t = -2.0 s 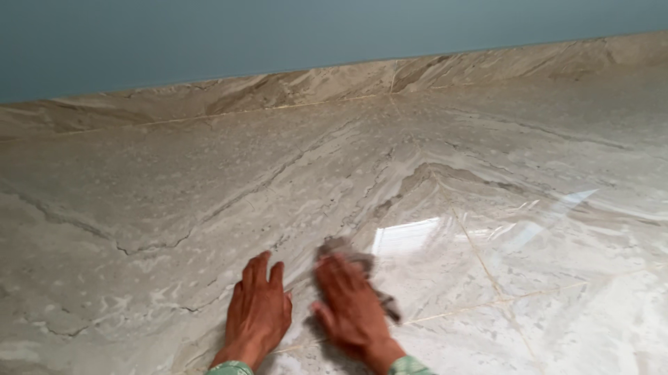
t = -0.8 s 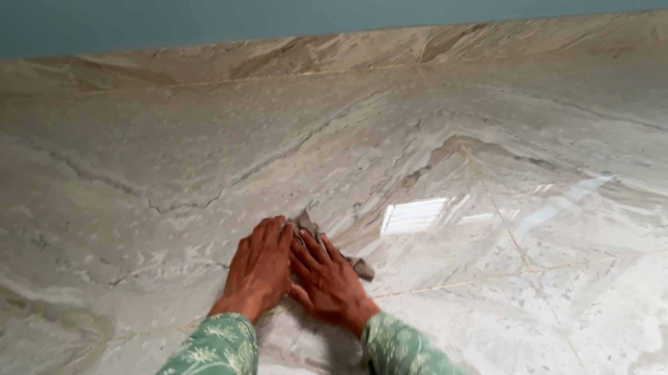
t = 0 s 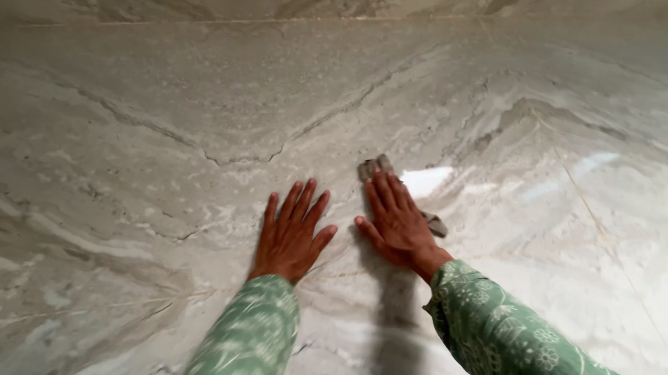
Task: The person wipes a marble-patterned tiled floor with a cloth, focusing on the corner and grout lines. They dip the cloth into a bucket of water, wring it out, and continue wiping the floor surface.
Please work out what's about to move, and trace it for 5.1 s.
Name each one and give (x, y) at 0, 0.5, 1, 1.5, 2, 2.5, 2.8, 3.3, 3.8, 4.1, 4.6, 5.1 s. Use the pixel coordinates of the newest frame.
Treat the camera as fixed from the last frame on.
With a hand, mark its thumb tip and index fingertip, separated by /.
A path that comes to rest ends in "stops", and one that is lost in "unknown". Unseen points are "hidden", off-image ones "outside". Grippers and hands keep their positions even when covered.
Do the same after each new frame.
grey-brown cleaning cloth: (388, 182) (366, 201) (488, 189) (377, 205) (549, 207) (350, 204) (416, 194) (271, 229) (266, 286) (168, 250) (197, 289) (211, 278)
left hand: (333, 226)/(325, 187) (340, 209)/(332, 174) (310, 203)/(305, 169) (346, 236)/(324, 205) (341, 226)/(324, 193) (337, 234)/(327, 203) (325, 231)/(326, 212) (256, 257)/(249, 237) (342, 257)/(323, 231) (234, 271)/(225, 229) (278, 296)/(279, 264) (276, 254)/(254, 228)
right hand: (356, 217)/(369, 174) (354, 258)/(352, 214) (464, 227)/(480, 192) (359, 252)/(363, 216) (529, 239)/(545, 210) (334, 250)/(344, 219) (404, 230)/(412, 201) (255, 279)/(260, 236) (355, 226)/(351, 208) (315, 257)/(317, 220) (313, 247)/(317, 229) (303, 237)/(304, 220)

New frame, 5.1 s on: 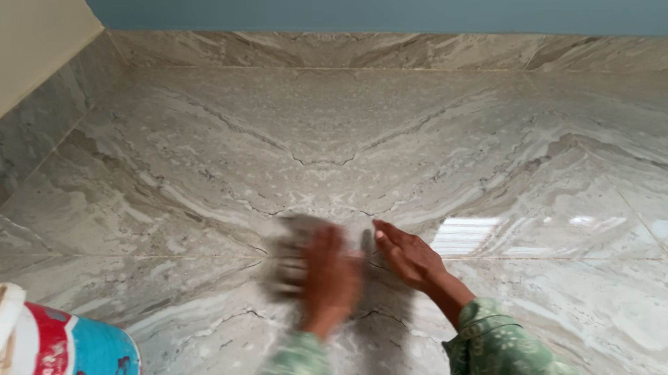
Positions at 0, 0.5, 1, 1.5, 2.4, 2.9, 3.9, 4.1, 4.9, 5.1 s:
grey-brown cleaning cloth: (294, 256) (371, 237) (584, 256) (497, 227) (489, 211) (630, 267) (536, 253) (530, 255) (508, 261) (544, 274)
left hand: (352, 243)/(333, 220) (311, 230)/(297, 214) (422, 238)/(400, 212) (467, 233)/(442, 207) (507, 211)/(482, 188) (508, 217)/(482, 195) (507, 221)/(485, 193) (504, 227)/(484, 197) (490, 240)/(470, 210) (490, 247)/(472, 215)
right hand: (379, 231)/(376, 219) (328, 270)/(334, 234) (536, 264)/(558, 237) (458, 240)/(456, 218) (462, 240)/(465, 212) (580, 263)/(611, 249) (502, 265)/(519, 242) (421, 287)/(418, 265) (468, 279)/(489, 252) (432, 293)/(426, 263)

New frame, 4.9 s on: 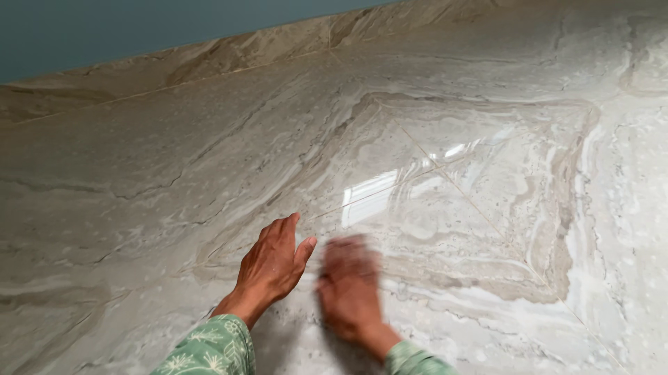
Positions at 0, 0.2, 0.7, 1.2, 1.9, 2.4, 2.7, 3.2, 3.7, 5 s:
grey-brown cleaning cloth: (350, 245) (382, 241) (462, 233) (381, 244) (264, 259) (320, 243) (357, 222) (295, 203) (396, 215) (232, 333)
left hand: (312, 241)/(292, 216) (313, 249)/(294, 221) (306, 252)/(289, 226) (269, 272)/(253, 244) (212, 299)/(205, 275) (186, 318)/(180, 292) (190, 318)/(192, 293) (217, 298)/(237, 276) (223, 289)/(242, 268) (187, 316)/(210, 295)
right hand: (320, 282)/(332, 245) (288, 318)/(275, 288) (422, 231)/(448, 212) (252, 351)/(240, 323) (242, 308)/(244, 274) (321, 272)/(313, 265) (335, 242)/(348, 212) (279, 238)/(276, 209) (373, 234)/(390, 206) outside/(189, 346)

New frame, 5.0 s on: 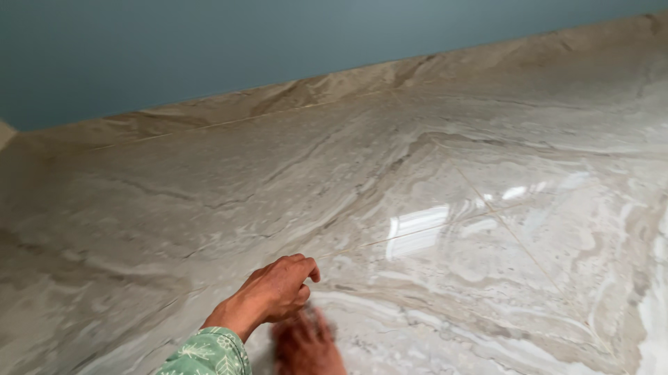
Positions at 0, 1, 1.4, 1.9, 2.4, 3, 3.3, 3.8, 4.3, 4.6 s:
grey-brown cleaning cloth: (311, 321) (221, 283) (231, 329) (207, 256) outside hidden hidden hidden hidden hidden
red, white and blue bucket: outside outside outside outside outside outside (94, 343) (230, 275) (356, 241) (410, 227)
left hand: (295, 291)/(311, 280) (167, 355)/(179, 347) (138, 364)/(158, 355) (67, 341)/(83, 324) outside outside (21, 324)/outside (174, 251)/(179, 230) (310, 214)/(310, 193) (361, 198)/(362, 179)
right hand: (280, 357)/(277, 321) (201, 334)/(193, 299) (251, 368)/(224, 363) (211, 265)/(205, 258) outside (60, 340)/(69, 334) (171, 294)/(176, 294) (279, 249)/(282, 254) (393, 230)/(393, 232) (439, 223)/(441, 227)

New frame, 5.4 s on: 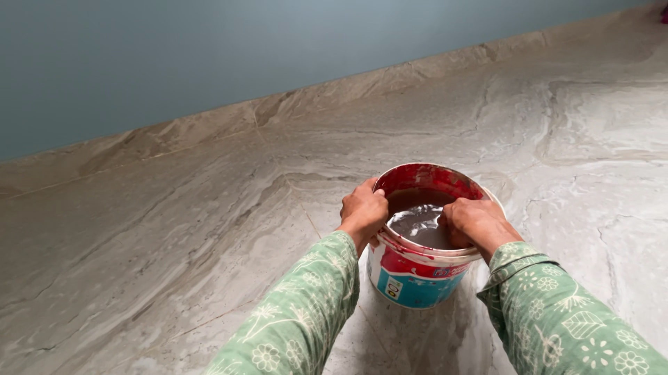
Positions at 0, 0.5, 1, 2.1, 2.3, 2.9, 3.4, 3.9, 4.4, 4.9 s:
grey-brown cleaning cloth: hidden (437, 219) (434, 192) (422, 200) (420, 202) (436, 200) (431, 188) (423, 191) (417, 167) hidden
red, white and blue bucket: (428, 237) (493, 311) stops
left hand: (379, 189)/(382, 178) (393, 179)/(391, 176) (434, 198)/(426, 189) (424, 222)/(415, 209) (420, 226)/(410, 219) (431, 190)/(425, 170) (422, 186)/(412, 169) (406, 182)/(397, 156) (418, 152)/(404, 149) (451, 150)/(438, 181)
right hand: (455, 231)/(450, 226) (429, 182)/(432, 193) (439, 173)/(431, 168) (425, 223)/(428, 216) (423, 231)/(423, 228) (441, 172)/(432, 177) (429, 163)/(421, 174) (420, 162)/(421, 184) (447, 130)/(405, 158) (474, 144)/(416, 162)

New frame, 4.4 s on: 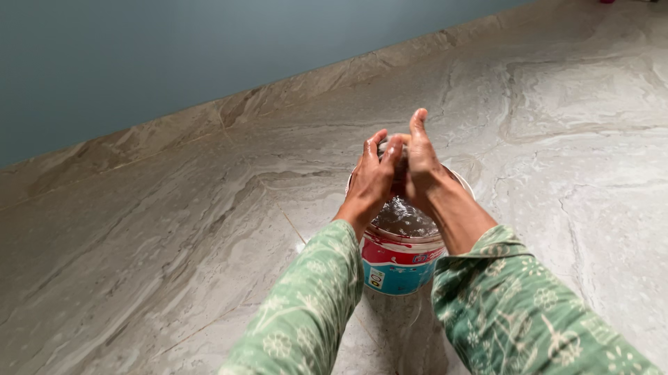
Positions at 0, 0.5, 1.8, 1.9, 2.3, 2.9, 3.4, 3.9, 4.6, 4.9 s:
grey-brown cleaning cloth: (395, 156) hidden (276, 304) (246, 334) outside outside outside outside outside outside
left hand: (393, 140)/(379, 137) (429, 136)/(417, 170) (132, 300)/(135, 278) (134, 351)/(131, 304) outside outside outside outside outside outside
right hand: (424, 114)/(382, 147) (454, 128)/(393, 151) (246, 240)/(261, 236) (174, 292)/(189, 279) (54, 338)/(46, 290) outside outside outside outside outside

